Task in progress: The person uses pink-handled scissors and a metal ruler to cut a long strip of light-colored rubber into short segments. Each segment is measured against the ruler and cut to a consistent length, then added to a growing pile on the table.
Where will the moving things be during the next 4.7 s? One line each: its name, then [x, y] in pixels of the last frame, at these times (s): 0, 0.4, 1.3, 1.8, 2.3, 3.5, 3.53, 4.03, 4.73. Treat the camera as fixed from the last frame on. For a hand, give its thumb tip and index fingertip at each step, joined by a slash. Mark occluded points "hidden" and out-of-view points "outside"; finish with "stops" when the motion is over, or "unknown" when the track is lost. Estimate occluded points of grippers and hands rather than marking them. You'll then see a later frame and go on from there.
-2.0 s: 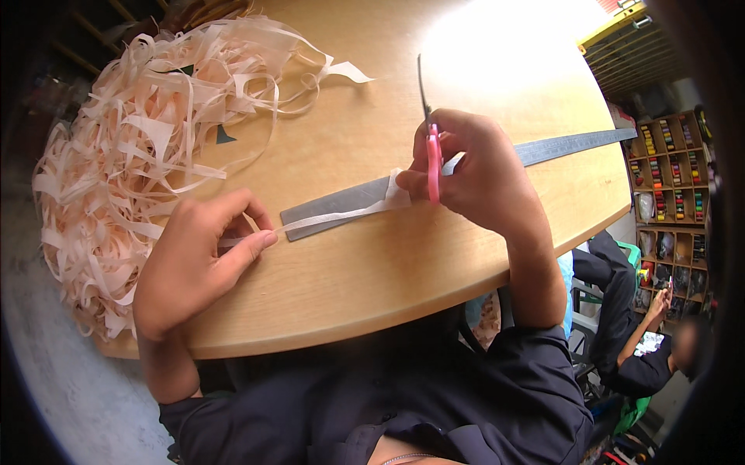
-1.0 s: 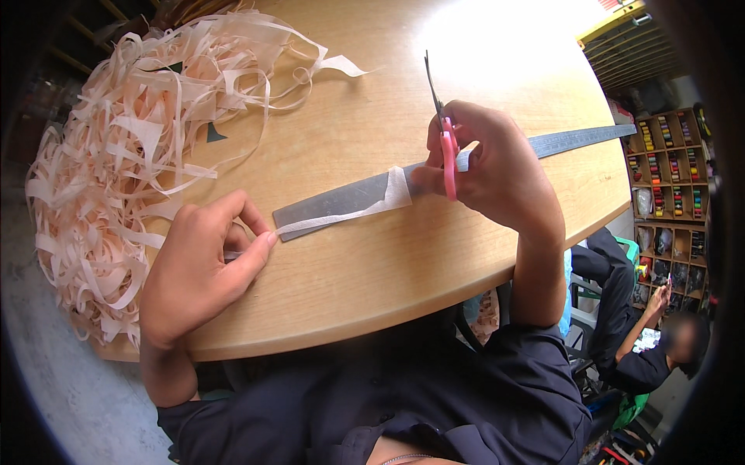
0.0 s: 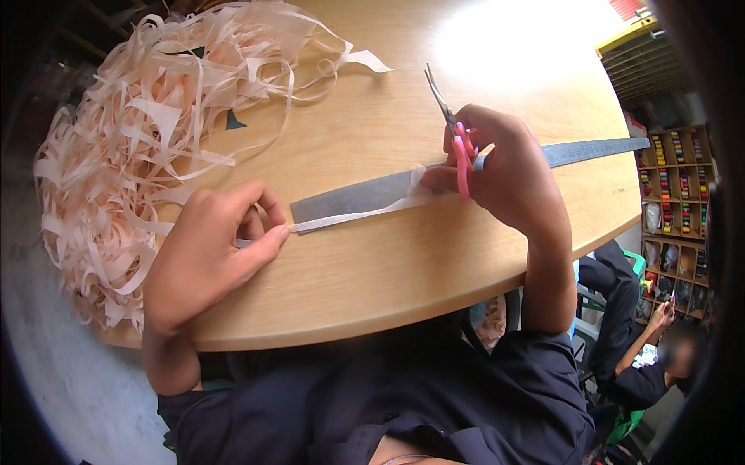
pink-handled scissors: [456, 131] [457, 132] [459, 130] [458, 130] [457, 130] [456, 143] [456, 143] [487, 100] [369, 255]
long pale rubber strip: [249, 242] [257, 233] [286, 220] [287, 222] [276, 235] [269, 243] [269, 243] [295, 208] [303, 182]
short pale rubber segment with a wide end: [370, 213] [369, 213] [368, 208] [367, 199] [370, 208] [369, 215] [370, 215] [373, 176] [363, 159]
left hand: [282, 234]/[273, 230] [280, 233]/[275, 225] [279, 231]/[274, 222] [283, 229]/[277, 221] [283, 234]/[276, 228] [284, 243]/[275, 236] [283, 244]/[274, 237] [294, 222]/[282, 212] [296, 198]/[282, 174]
right hand: [427, 169]/[458, 146] [427, 169]/[456, 145] [428, 172]/[458, 148] [427, 170]/[457, 145] [427, 169]/[455, 145] [428, 186]/[454, 154] [428, 186]/[454, 154] [424, 140]/[458, 111] [343, 312]/[373, 275]

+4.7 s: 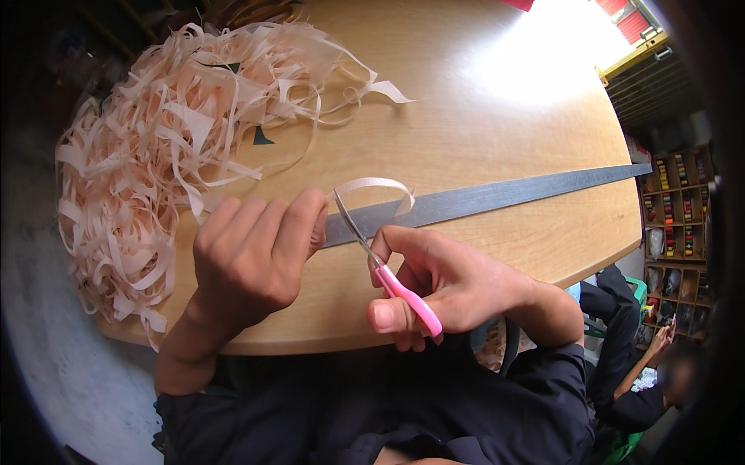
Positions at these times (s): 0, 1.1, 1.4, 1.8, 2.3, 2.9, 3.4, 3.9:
pink-handled scissors: [382, 270] [376, 268] [388, 246] [449, 181] [621, 236] [561, 358] [429, 188] [442, 153]
long pale rubber strip: [326, 200] [332, 207] [315, 208] [293, 210] [321, 212] [347, 205] [366, 219] [344, 202]
short pale rubber segment with a wide end: [382, 183] [395, 211] [401, 195] [377, 190] [601, 202] hidden hidden hidden
left hand: [318, 214]/[307, 191] [317, 218]/[316, 200] [312, 208]/[309, 194] [308, 205]/[304, 192] [298, 207]/[307, 217] [329, 214]/[327, 236] [338, 232]/[332, 253] [293, 212]/[287, 216]
right hand: [357, 320]/[383, 289] [347, 314]/[378, 293] [363, 305]/[386, 260] [422, 215]/[439, 178] [614, 214]/[608, 208] [562, 350]/[563, 357] [388, 226]/[401, 218] [422, 191]/[437, 197]

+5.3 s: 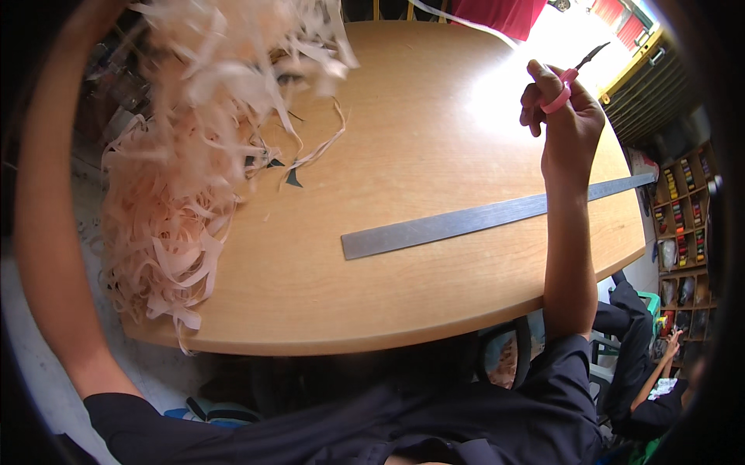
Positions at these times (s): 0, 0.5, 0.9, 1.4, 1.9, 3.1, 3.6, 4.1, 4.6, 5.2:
pink-handled scissors: [570, 76] [607, 101] [644, 125] [658, 145] [654, 140] [632, 127] [520, 128] [452, 176] [452, 182] [458, 172]
tangled pile of pale peach rubber strips: hidden [227, 146] [212, 140] [203, 132] hidden [205, 148] stops
long pale rubber strip: [466, 22] [498, 22] [622, 89] [628, 83] [632, 98] [464, 82] [303, 141] [318, 231] [302, 225] [300, 227]
right hand: [532, 63]/[526, 65] [579, 81]/[578, 79] [621, 99]/[617, 101] [641, 133]/[638, 124] [638, 132]/[634, 125] [618, 102]/[601, 84] [496, 143]/[491, 153] [433, 210]/[452, 219] [438, 211]/[458, 221] [449, 197]/[463, 197]

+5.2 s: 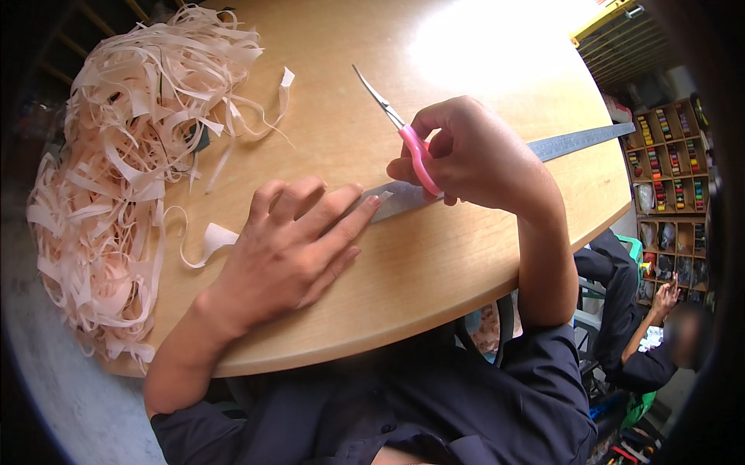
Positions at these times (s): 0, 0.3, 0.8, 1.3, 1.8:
pink-handled scissors: [405, 131] [390, 149] [417, 117] [403, 142] [398, 156]
long pale rubber strip: [218, 237] [215, 237] [217, 235] [218, 230] [329, 225]
left hand: [347, 250]/[366, 204] [337, 253]/[367, 204] [355, 263]/[371, 218] [347, 257]/[371, 216] [308, 247]/[315, 215]
right hand: [395, 165]/[415, 162] [389, 179]/[407, 170] [397, 154]/[419, 152] [393, 175]/[417, 166] [390, 193]/[416, 177]

